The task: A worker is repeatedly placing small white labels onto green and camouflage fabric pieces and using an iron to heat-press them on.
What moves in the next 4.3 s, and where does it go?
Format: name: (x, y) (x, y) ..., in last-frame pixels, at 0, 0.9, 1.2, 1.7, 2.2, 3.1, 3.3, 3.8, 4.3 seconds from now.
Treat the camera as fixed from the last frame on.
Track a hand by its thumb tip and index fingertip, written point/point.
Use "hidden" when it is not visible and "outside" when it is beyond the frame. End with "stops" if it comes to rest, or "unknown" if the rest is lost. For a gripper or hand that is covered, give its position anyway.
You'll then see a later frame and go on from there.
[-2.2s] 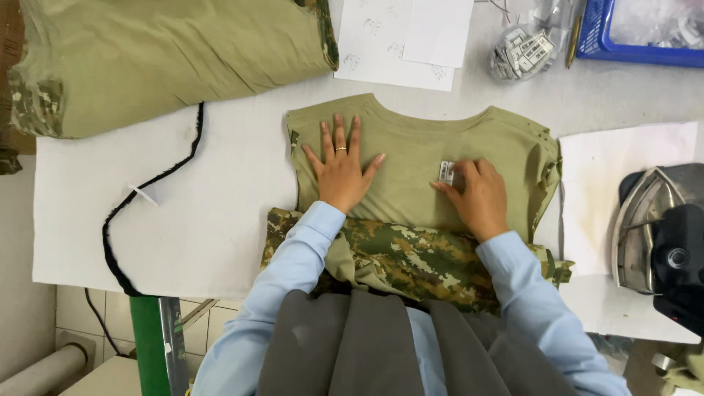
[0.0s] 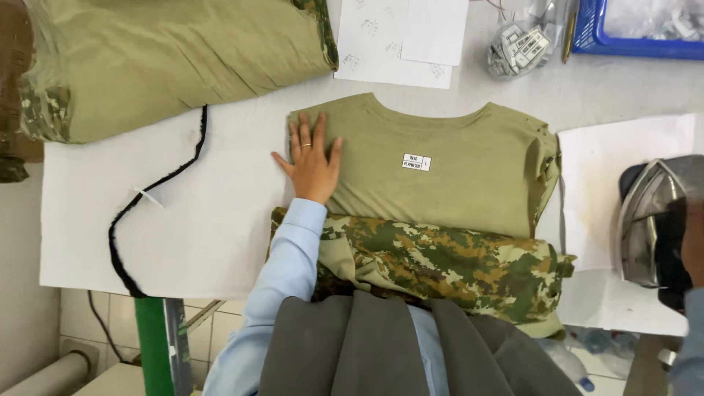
black and steel steam iron: (669, 233) (451, 164) (656, 222) (668, 234) stops
green shirt with camouflage sleeves: hidden hidden (404, 269) (397, 265) (413, 279) (425, 259) (428, 198) (422, 175) (422, 171)
left hand: (339, 145)/(324, 120) (327, 171)/(313, 147) (356, 258)/(350, 235) (339, 240)/(344, 238) (391, 283)/(385, 269) (349, 272)/(329, 258) (323, 177)/(326, 172) (342, 120)/(339, 117) (407, 214)/(424, 184)
right hand: (694, 185)/(673, 195) (423, 156)/(434, 135) (670, 159)/(700, 166) (408, 252)/(421, 224) (469, 302)/(466, 300) (501, 297)/(515, 289) (545, 211)/(546, 205) (512, 129)/(526, 131) (470, 177)/(482, 151)

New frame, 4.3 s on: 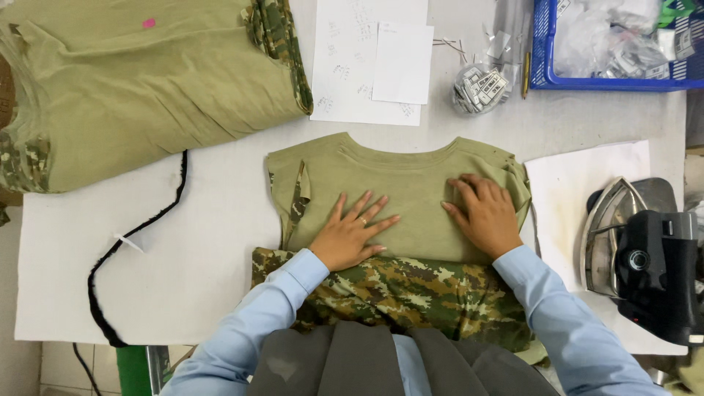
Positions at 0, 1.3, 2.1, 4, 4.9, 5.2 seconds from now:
black and steel steam iron: (640, 260) (640, 260) (640, 260) (638, 254) (489, 208) (639, 246)
left hand: (386, 252)/(400, 222) (360, 205)/(350, 173) (379, 211)/(382, 179) (284, 186)/(273, 171) (284, 184)/(281, 187) (287, 185)/(283, 190)
right hand: (446, 210)/(455, 185) (414, 211)/(434, 203) (468, 162)/(482, 162) (647, 211)/(657, 209) (465, 197)/(486, 176) (624, 201)/(655, 201)

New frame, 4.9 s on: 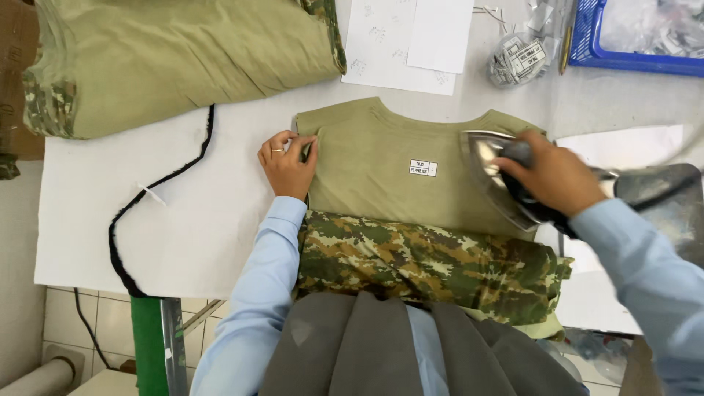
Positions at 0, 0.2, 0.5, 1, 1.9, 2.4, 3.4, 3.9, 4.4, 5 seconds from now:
black and steel steam iron: (519, 183) (662, 231) (663, 235) (666, 245) (666, 245) (666, 245) (666, 245) (666, 245) (666, 245) (662, 231)
small white printed label: hidden hidden hidden hidden hidden hidden (442, 165) (424, 169) (422, 168) (418, 167)
green shirt with camouflage sleeves: hidden hidden hidden (418, 268) (423, 182) stops
left hand: (313, 148)/(310, 150) (316, 148)/(311, 153) (308, 146)/(296, 142) (400, 273)/(405, 257) (352, 142)/(339, 140) (399, 184)/(403, 153) (388, 175)/(387, 141) (412, 176)/(375, 125) (409, 181)/(376, 127) (352, 153)/(336, 123)
right hand: (499, 168)/(519, 149) (655, 183)/(686, 184) unknown

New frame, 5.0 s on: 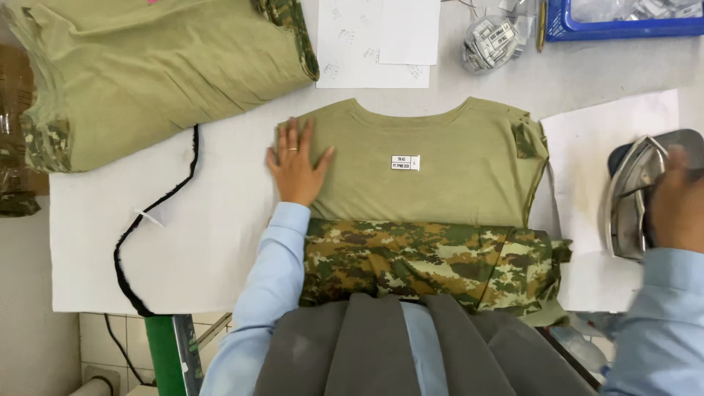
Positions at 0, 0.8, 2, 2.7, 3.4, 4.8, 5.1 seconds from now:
black and steel steam iron: (660, 204) (374, 163) (672, 211) stops
green shirt with camouflage sleeves: hidden hidden (409, 262) (413, 271) (409, 270) (420, 264) (416, 181)
left hand: (332, 155)/(313, 127) (283, 152)/(276, 136) (408, 281)/(398, 257) (408, 292)/(402, 283) (339, 278)/(351, 270) (330, 265)/(332, 270) (313, 159)/(316, 164)
right hand: (652, 155)/(667, 144) (341, 184)/(349, 153) (425, 254)/(431, 257) (424, 287)/(430, 286) (484, 291)/(478, 277) (503, 280)/(514, 273) (531, 145)/(534, 143)

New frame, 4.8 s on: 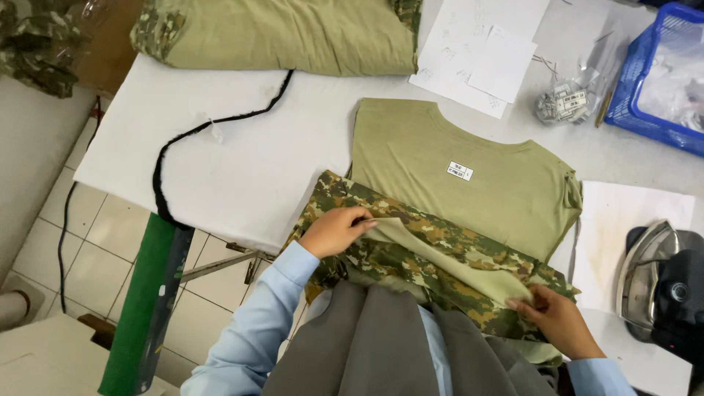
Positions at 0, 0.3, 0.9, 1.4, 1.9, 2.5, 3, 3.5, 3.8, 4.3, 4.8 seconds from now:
black and steel steam iron: (669, 293) (669, 293) (669, 293) (669, 293) (669, 293) (669, 293) (669, 293) (674, 287) (561, 192) (549, 195) outside
small white printed label: hidden hidden hidden (581, 97) (468, 188) (462, 177) stops
green shirt with camouflage sleeves: (445, 264) (472, 187) (460, 180) stops
left hand: (378, 228)/(372, 235) (403, 130)/(397, 138) (458, 185)/(469, 160) (440, 178)/(448, 146) (442, 168)/(427, 130) (454, 177)/(438, 124) (458, 176)/(442, 128) (398, 128)/(389, 104) (384, 123)/(386, 106) (374, 124)/(377, 106) (401, 140)/(389, 116)
right hand: (517, 302)/(526, 302) (577, 194)/(579, 195) (573, 117)/(588, 106) (577, 111)/(587, 99) (476, 194)/(499, 191) (470, 189)/(491, 187) (468, 188)/(492, 186) outside (550, 197)/(561, 179) (533, 183)/(549, 169) outside

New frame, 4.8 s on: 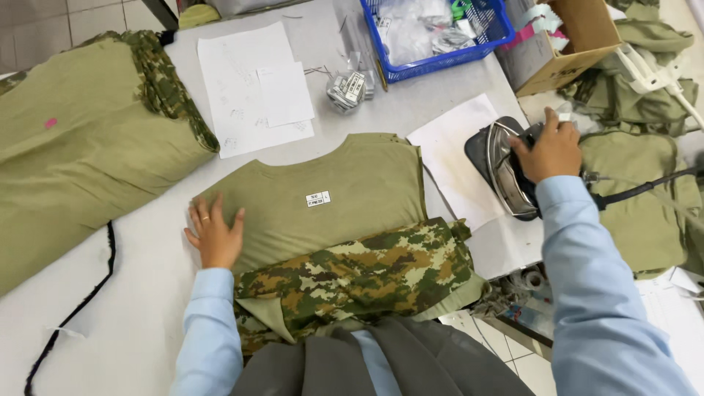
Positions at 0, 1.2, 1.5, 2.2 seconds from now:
left hand: (244, 217)/(222, 204) (245, 202)/(240, 204) (235, 204)/(227, 207) (259, 213)/(239, 189)
right hand: (513, 145)/(551, 117) (388, 165)/(400, 161) (395, 154)/(402, 150) (356, 104)/(366, 90)

